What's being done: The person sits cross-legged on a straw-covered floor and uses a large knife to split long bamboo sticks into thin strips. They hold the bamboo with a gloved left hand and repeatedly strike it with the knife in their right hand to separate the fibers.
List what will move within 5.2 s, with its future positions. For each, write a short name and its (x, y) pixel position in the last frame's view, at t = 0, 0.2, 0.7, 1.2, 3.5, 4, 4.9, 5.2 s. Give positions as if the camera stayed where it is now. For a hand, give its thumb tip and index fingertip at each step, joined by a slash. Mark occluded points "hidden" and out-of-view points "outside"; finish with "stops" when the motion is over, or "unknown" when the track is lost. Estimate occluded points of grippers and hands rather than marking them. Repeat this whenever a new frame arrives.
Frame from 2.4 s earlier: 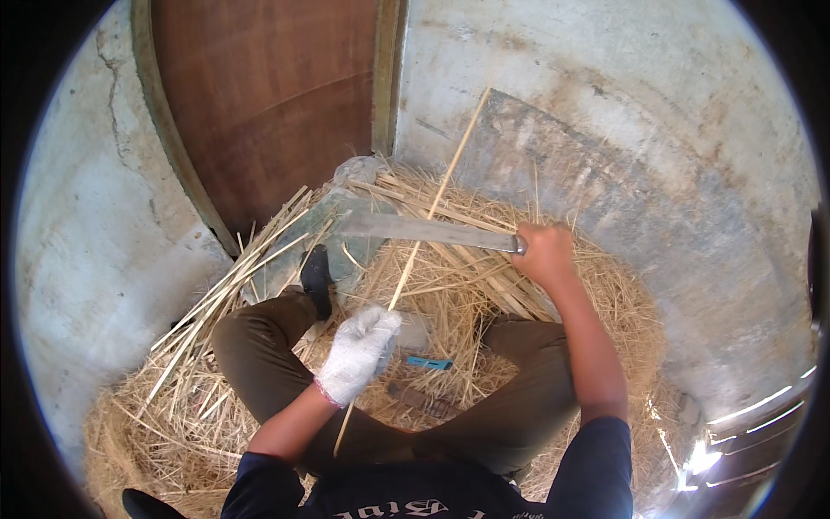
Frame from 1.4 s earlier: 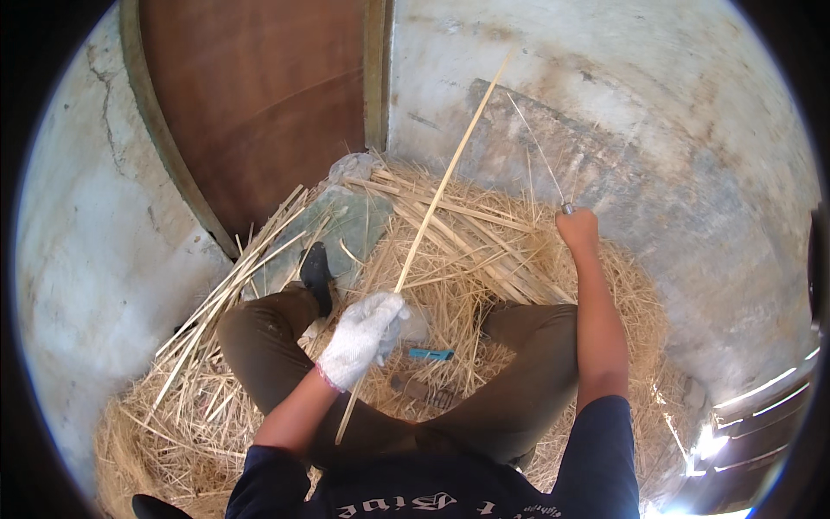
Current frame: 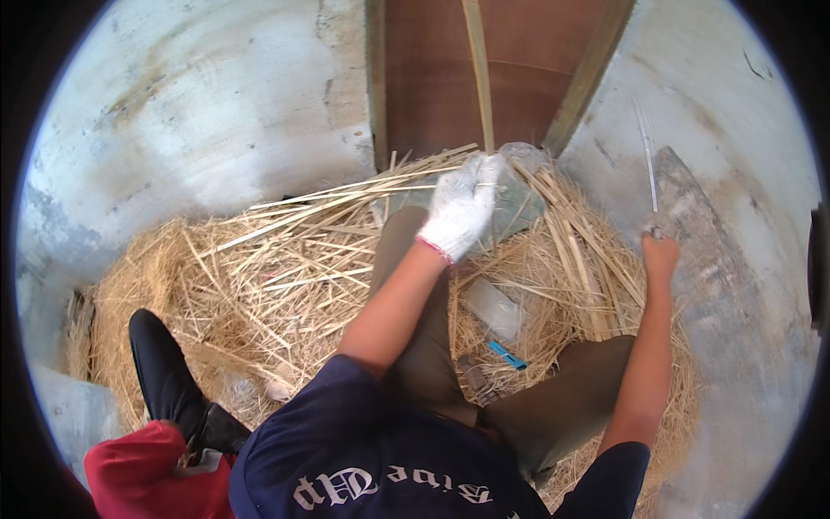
large knife with wooden handle: (651, 182) (614, 210) (519, 261) (492, 274) (643, 308) (640, 317) (658, 358) (603, 321)
long thin bamboo strip: (488, 130) (490, 121) (506, 137) (503, 140) (511, 96) (707, 254) (626, 336) (566, 220)
left hand: (491, 161)/(485, 165) (501, 140)/(489, 137) (512, 153)/(509, 150) (514, 170)/(506, 164) (515, 124)/(526, 123) (702, 274)/(702, 273) (584, 290)/(595, 271) (572, 192)/(601, 179)
right hand: (640, 234)/(642, 245) (589, 249)/(597, 258) (475, 320)/(479, 335) (467, 328)/(468, 345) (550, 318)/(561, 305) (573, 316)/(563, 304) (639, 339)/(627, 339) (585, 317)/(577, 312)

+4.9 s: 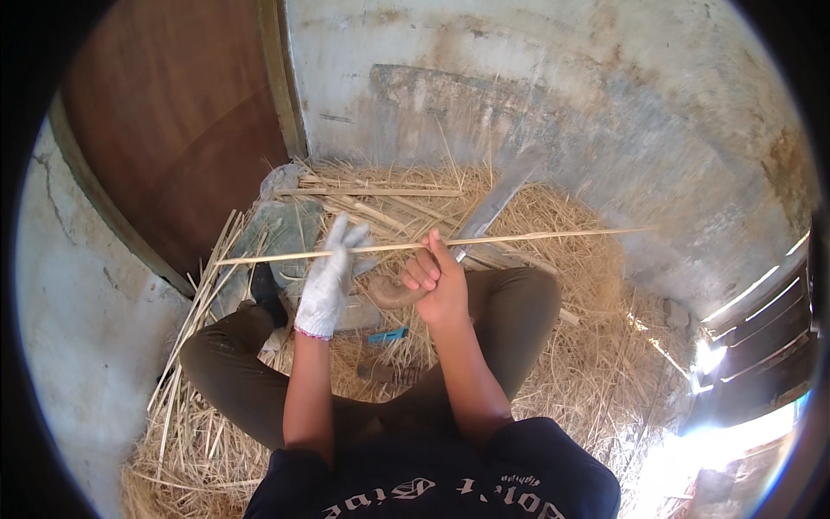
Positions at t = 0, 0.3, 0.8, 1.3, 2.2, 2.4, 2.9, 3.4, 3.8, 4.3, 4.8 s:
large knife with wooden handle: (469, 231) (398, 252) (352, 317) (372, 270) (344, 308) (348, 283) (356, 266) (360, 267) (343, 295) (340, 282) (344, 299)
long thin bamboo strip: (421, 245) (223, 251) (208, 146) (243, 180) (231, 171) (228, 170) (230, 169) (227, 171) (233, 169) (238, 168) (241, 166)
left hand: (340, 254)/(353, 226) (203, 233)/(224, 194) (215, 140)/(228, 126) (245, 176)/(255, 178) (237, 167)/(252, 175) (233, 171)/(245, 175) (237, 167)/(246, 172) (233, 172)/(243, 177) (241, 168)/(252, 174) (245, 168)/(256, 173) (248, 168)/(260, 174)
right hand: (436, 235)/(425, 246) (380, 265)/(370, 268) (332, 332)/(334, 333) (354, 313)/(370, 324) (357, 347)/(365, 358) (358, 342)/(365, 354) (357, 337)/(365, 349) (356, 334)/(363, 346) (354, 345)/(361, 355) stops

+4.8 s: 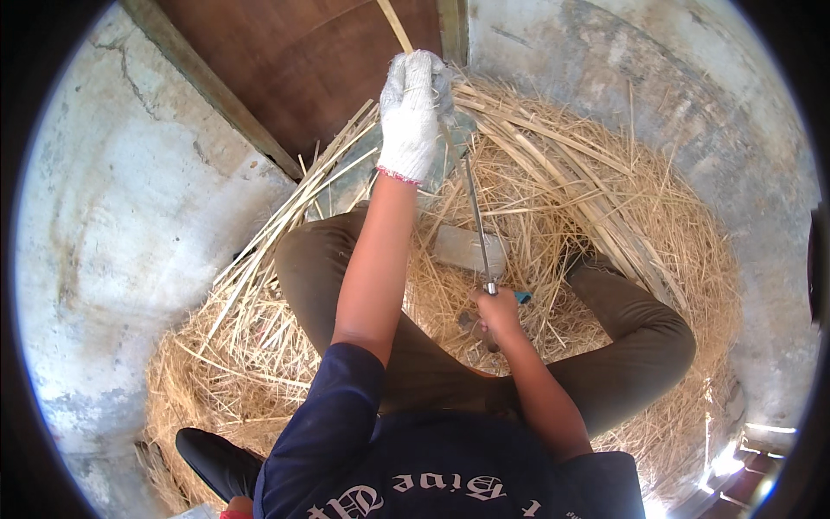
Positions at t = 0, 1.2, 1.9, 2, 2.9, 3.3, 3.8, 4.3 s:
large knife with wooden handle: (481, 240) (474, 242) (483, 228) (489, 227) (470, 255) (475, 256) stops
long thin bamboo strip: (410, 53) (398, 60) (422, 59) (418, 60) (398, 60) (380, 59) (394, 58) (388, 66)
left hand: (421, 58)/(436, 70) (408, 59)/(426, 69) (434, 58)/(442, 59) (431, 56)/(440, 58) (411, 58)/(418, 60) (391, 64)/(405, 67) (397, 54)/(417, 68) (366, 59)/(408, 87)

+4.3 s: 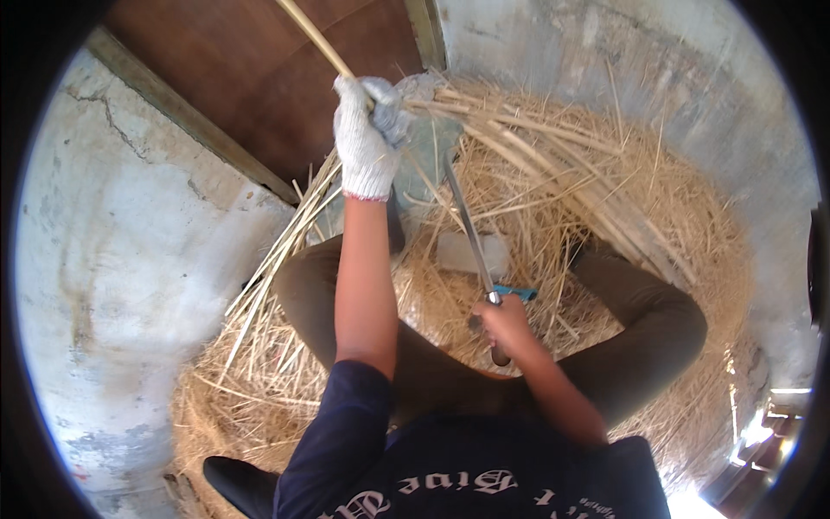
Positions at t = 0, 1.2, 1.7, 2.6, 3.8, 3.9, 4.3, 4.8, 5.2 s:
large knife with wooden handle: (476, 253) (471, 256) (469, 257) (464, 247) (463, 253) (485, 250) (441, 220) (427, 231) (422, 223)
long thin bamboo strip: (357, 84) (367, 71) (368, 69) (365, 75) (342, 95) (300, 104) (255, 204) (211, 245) (213, 245)
left hand: (334, 80)/(380, 102) (366, 69)/(401, 86) (365, 70)/(405, 91) (362, 71)/(400, 89) (315, 89)/(362, 116) (259, 89)/(320, 124) (101, 263)/(168, 251) (89, 315)/(122, 310) (94, 314)/(127, 308)
right hand: (474, 304)/(483, 315) (474, 307)/(481, 317) (477, 303)/(485, 315) (474, 301)/(481, 313) (471, 295)/(475, 303) (482, 290)/(486, 297) (478, 275)/(483, 276) (487, 266)/(491, 267) (486, 269)/(493, 262)

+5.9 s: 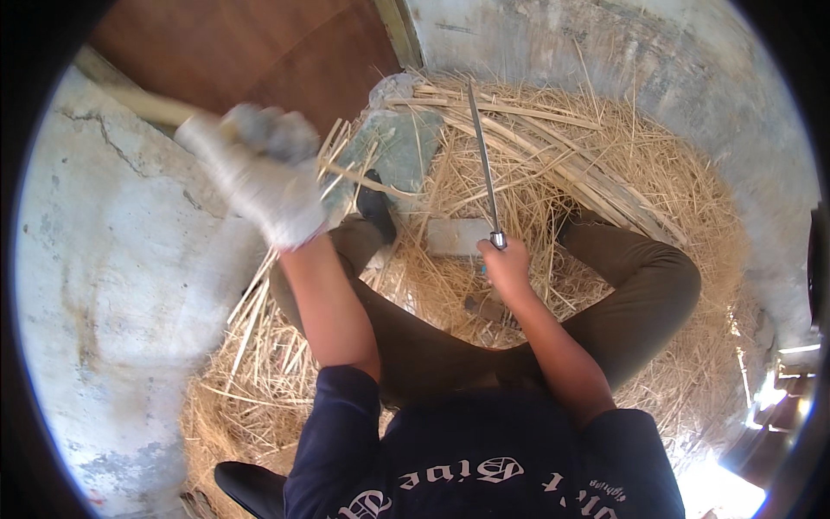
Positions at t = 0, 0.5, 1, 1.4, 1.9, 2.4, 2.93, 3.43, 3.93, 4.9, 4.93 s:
large knife with wooden handle: (488, 182) (469, 202) (469, 202) (461, 220) (456, 226) (459, 227) (458, 232) (460, 238) (470, 251) (522, 176) (525, 176)
long thin bamboo strip: (233, 132) (367, 85) (348, 80) (343, 99) (313, 114) (317, 102) (341, 91) (359, 83) (334, 98) (205, 264) (223, 241)
left hand: (180, 129)/(246, 163) (349, 82)/(374, 123) (334, 77)/(365, 121) (313, 85)/(350, 129) (284, 99)/(321, 136) (294, 100)/(334, 138) (321, 90)/(359, 127) (345, 79)/(378, 121) (306, 88)/(349, 131) (91, 364)/(157, 342) (92, 334)/(165, 312)
right hand: (481, 244)/(486, 259) (465, 261)/(471, 275) (467, 263)/(472, 277) (458, 283)/(464, 298) (455, 291)/(462, 301) (462, 285)/(471, 297) (471, 276)/(478, 286) (465, 280)/(471, 289) (477, 288)/(480, 299) (495, 231)/(498, 249) (495, 231)/(498, 249)

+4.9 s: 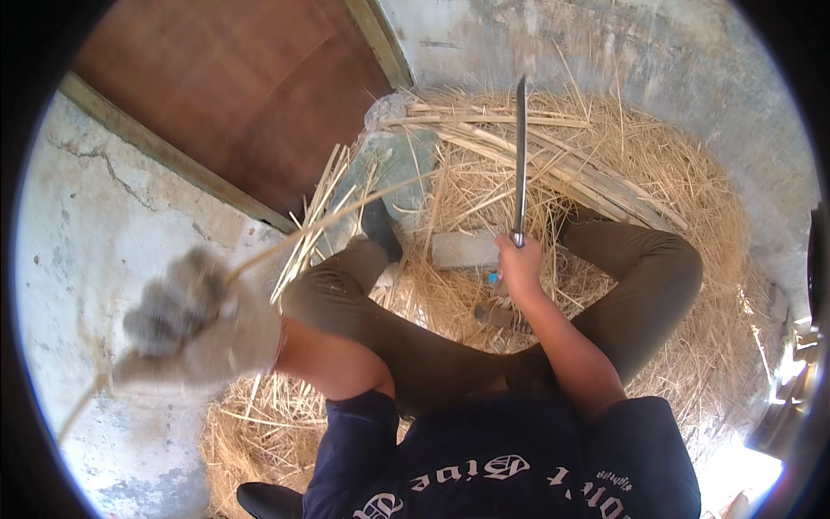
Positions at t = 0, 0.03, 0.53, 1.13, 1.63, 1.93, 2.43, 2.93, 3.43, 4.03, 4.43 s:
large knife with wooden handle: (520, 182) (523, 181) (487, 198) (465, 229) (459, 251) (459, 239) (472, 255) (510, 209) (530, 196) (472, 232) (461, 224)
long thin bamboo strip: (227, 280) (242, 259) (332, 127) (343, 120) (328, 131) (329, 135) (294, 138) (230, 312) (256, 169) (365, 128) (330, 136)
left hand: (119, 371)/(184, 349) (122, 343)/(192, 322) (324, 119)/(356, 149) (328, 113)/(359, 141) (310, 120)/(343, 148) (308, 123)/(340, 151) (257, 144)/(307, 164) (127, 399)/(177, 385) (209, 206)/(285, 189) (330, 121)/(375, 150) (303, 130)/(348, 154)
right hand: (500, 237)/(504, 254) (500, 237)/(504, 254) (483, 258)/(489, 272) (470, 284)/(478, 297) (474, 292)/(480, 303) (472, 291)/(477, 295) (478, 286)/(483, 293) (510, 244)/(513, 252) (503, 239)/(510, 247) (470, 282)/(477, 289) (468, 287)/(473, 296)

